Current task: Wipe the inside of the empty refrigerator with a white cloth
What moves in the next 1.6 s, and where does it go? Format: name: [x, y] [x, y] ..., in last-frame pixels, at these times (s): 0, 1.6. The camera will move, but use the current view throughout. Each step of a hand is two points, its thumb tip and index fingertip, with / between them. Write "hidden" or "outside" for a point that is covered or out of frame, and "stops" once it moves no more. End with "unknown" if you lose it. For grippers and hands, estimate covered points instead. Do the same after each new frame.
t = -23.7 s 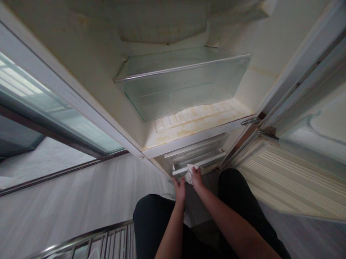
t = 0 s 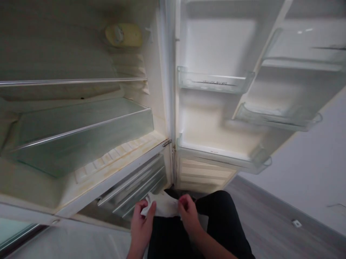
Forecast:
white cloth: [164, 206] [190, 199]
left hand: [156, 204]/[150, 206] [186, 194]/[186, 195]
right hand: [177, 204]/[178, 205] [189, 197]/[188, 193]

